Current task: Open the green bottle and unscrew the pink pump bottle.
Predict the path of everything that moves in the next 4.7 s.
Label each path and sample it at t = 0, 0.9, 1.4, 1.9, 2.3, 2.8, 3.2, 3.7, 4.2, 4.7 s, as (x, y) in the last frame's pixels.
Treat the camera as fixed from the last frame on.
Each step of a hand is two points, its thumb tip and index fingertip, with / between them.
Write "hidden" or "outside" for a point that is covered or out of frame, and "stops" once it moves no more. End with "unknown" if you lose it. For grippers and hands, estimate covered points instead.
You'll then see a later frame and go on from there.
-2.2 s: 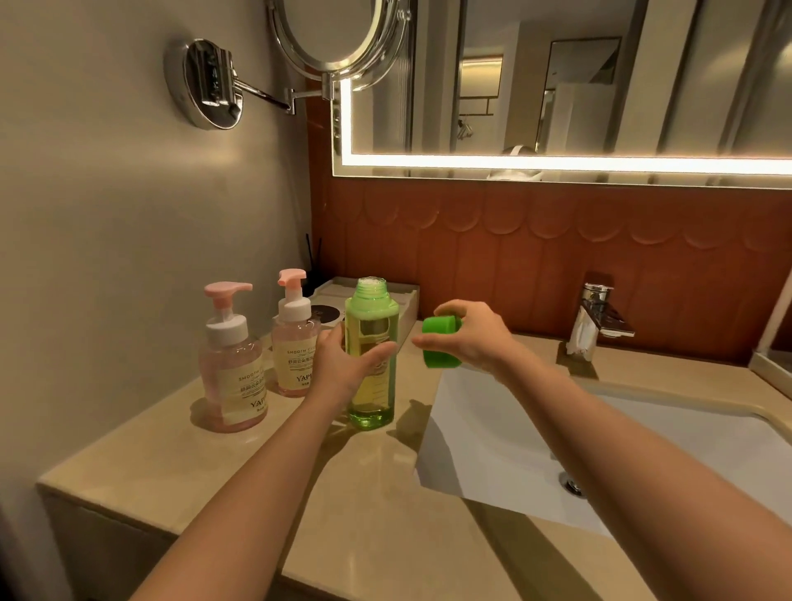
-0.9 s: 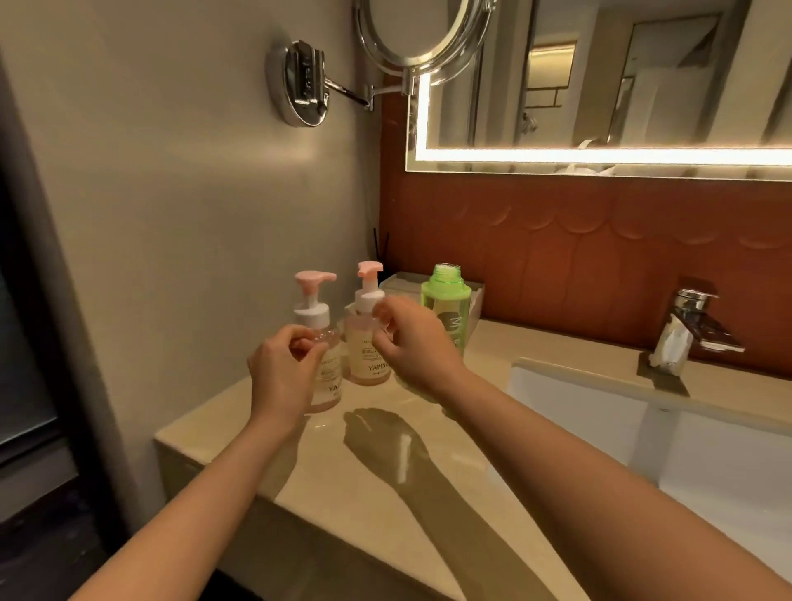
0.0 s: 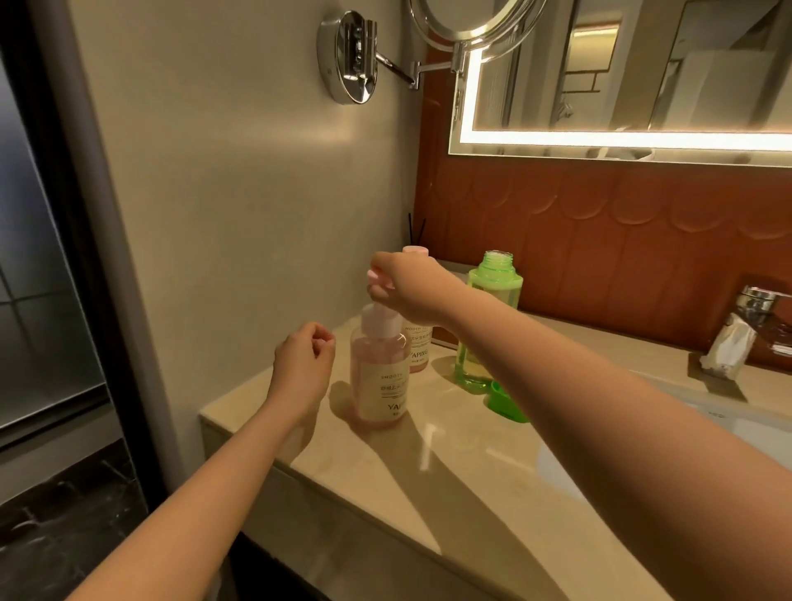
pink labeled bottle: (380, 375) (486, 461) (487, 457) stops
pink and white pump head: (380, 304) (500, 360) (500, 352) (502, 355) (502, 353) (516, 361) (522, 363) (518, 361) (527, 364) (544, 362)
left hand: (326, 335)/(332, 339) (517, 427)/(491, 372) (516, 439)/(492, 374) (517, 442)/(495, 379) (519, 446)/(497, 376) (531, 448)/(498, 377) (523, 433)/(500, 372) (524, 427)/(497, 372) (510, 428)/(493, 375) (504, 434)/(487, 376)
right hand: (369, 279)/(380, 281) (468, 355)/(484, 301) (447, 373)/(477, 377) (448, 382)/(468, 372) (448, 381)/(458, 368) (463, 394)/(478, 352) (463, 389)/(471, 336) (445, 392)/(468, 339) (450, 382)/(478, 345) (460, 383)/(480, 351)

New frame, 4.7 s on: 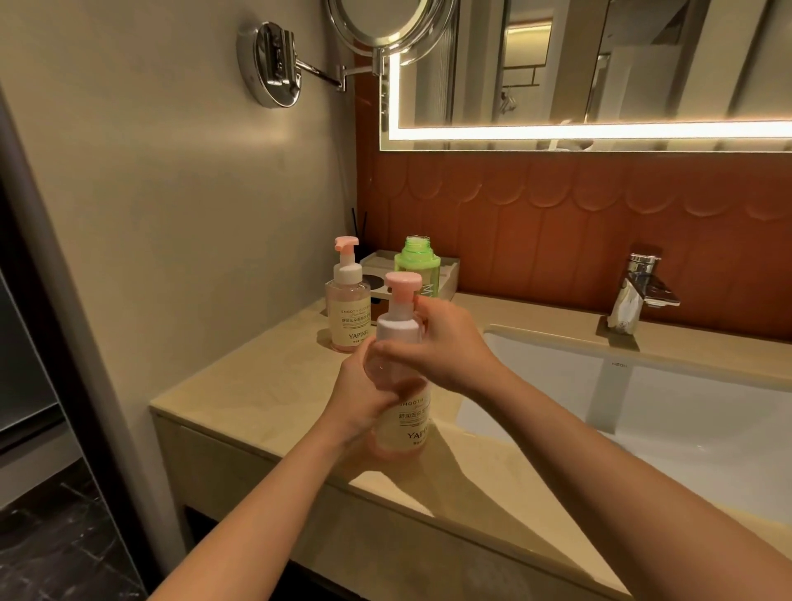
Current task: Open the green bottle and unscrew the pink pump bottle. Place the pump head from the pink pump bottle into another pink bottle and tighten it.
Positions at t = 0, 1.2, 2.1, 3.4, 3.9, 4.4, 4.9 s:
pink labeled bottle: (398, 401) (365, 387) (294, 367) (281, 349) (274, 344) (282, 348) (282, 348)
pink and white pump head: (401, 309) (496, 257) (354, 350) (346, 353) stops
pink labeled bottle: (349, 315) (349, 315) (349, 315) (338, 300) (342, 312) (381, 389) (393, 412)
pink and white pump head: (348, 260) (348, 260) (348, 260) (343, 242) (357, 234) (387, 309) (393, 324)
left hand: (417, 386)/(401, 339) (390, 369)/(373, 329) (320, 350)/(300, 317) (306, 331)/(275, 307) (302, 314)/(273, 301) (281, 315)/(255, 295) (418, 405)/(386, 341)
right hand: (369, 343)/(386, 317) (469, 262)/(483, 247) (354, 370)/(360, 344) (329, 259)/(341, 249) (333, 259)/(345, 249) (363, 337)/(371, 307) (367, 355)/(375, 314)

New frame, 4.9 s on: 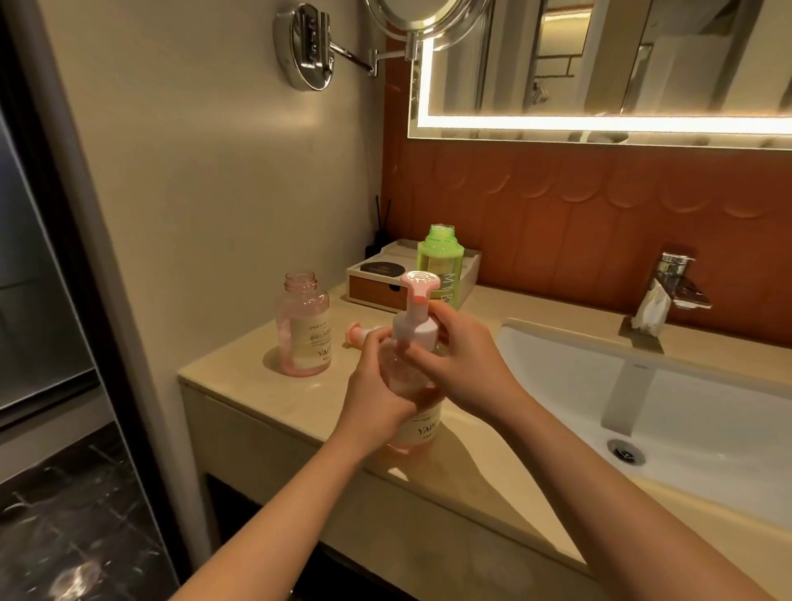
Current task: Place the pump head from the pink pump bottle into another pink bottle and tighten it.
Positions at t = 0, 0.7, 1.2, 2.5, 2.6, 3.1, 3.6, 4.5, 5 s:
pink and white pump head: (417, 309) (416, 308) (419, 307) (426, 310) (427, 309) (424, 306) (424, 305) (431, 297) (477, 251)
left hand: (436, 390)/(407, 326) (447, 387)/(410, 327) (429, 401)/(412, 349) (444, 406)/(420, 336) (442, 410)/(420, 345) (436, 410)/(416, 342) (438, 411)/(417, 350) (433, 410)/(416, 345) (448, 400)/(414, 336)
right hand: (390, 337)/(399, 299) (378, 332)/(398, 311) (387, 340)/(395, 326) (404, 356)/(411, 292) (391, 344)/(414, 286) (391, 334)/(414, 294) (405, 337)/(418, 298) (401, 329)/(421, 286) (458, 278)/(468, 253)

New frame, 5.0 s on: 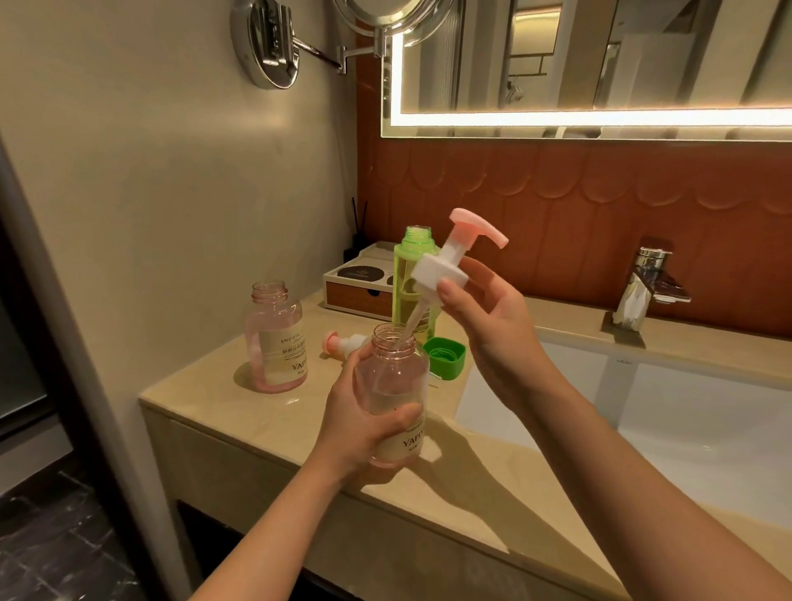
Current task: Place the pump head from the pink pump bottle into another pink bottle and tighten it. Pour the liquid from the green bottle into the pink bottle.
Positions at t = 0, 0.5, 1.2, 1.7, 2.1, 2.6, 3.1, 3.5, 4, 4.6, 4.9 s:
green translucent bottle: (412, 289) (412, 289) (412, 289) (412, 289) (412, 289) (412, 289) (411, 291) (420, 286) (456, 242) (518, 329) (542, 357)
pink labeled bottle: (394, 400) (387, 395) (333, 382) (332, 381) (331, 380) (334, 381) (332, 376) (332, 378) (331, 377) (401, 394) (418, 393)
pink and white pump head: (450, 254) (522, 256) (394, 294) (373, 316) (359, 330) hidden hidden hidden hidden (333, 370) (333, 370)
left hand: (429, 413)/(391, 345) (415, 403)/(377, 344) (364, 389)/(324, 332) (370, 386)/(321, 331) (376, 387)/(319, 328) (381, 390)/(326, 329) (376, 386)/(325, 329) (370, 391)/(322, 330) (370, 388)/(321, 326) (437, 412)/(400, 339) (461, 382)/(412, 312)
right hand: (432, 284)/(442, 255) (511, 261)/(502, 256) (387, 316)/(400, 287) (343, 359)/(344, 341) (358, 344)/(358, 316) (407, 276)/(445, 250) (390, 278)/(415, 255) (400, 264)/(430, 247) (434, 216)/(461, 200) (484, 318)/(502, 275) (493, 358)/(515, 297)

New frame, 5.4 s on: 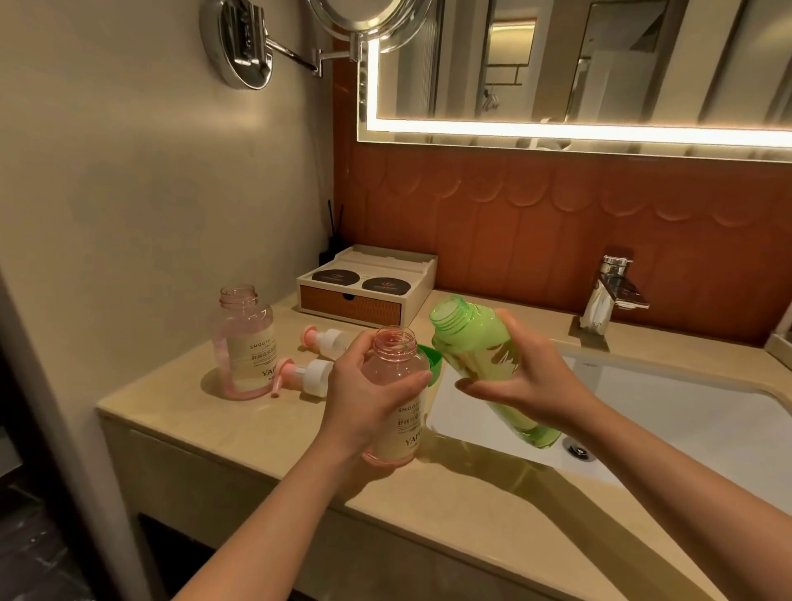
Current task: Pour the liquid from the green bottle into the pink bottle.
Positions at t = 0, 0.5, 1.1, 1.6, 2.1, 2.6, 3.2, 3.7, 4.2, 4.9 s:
green translucent bottle: (495, 369) (487, 358) (484, 348) (485, 344) (487, 342) (488, 340) (489, 335) stops
right hand: (453, 386)/(461, 314) (448, 379)/(445, 306) (453, 377)/(443, 298) (455, 373)/(443, 296) (455, 373)/(444, 297) (453, 372)/(442, 296) (454, 372)/(442, 292) stops

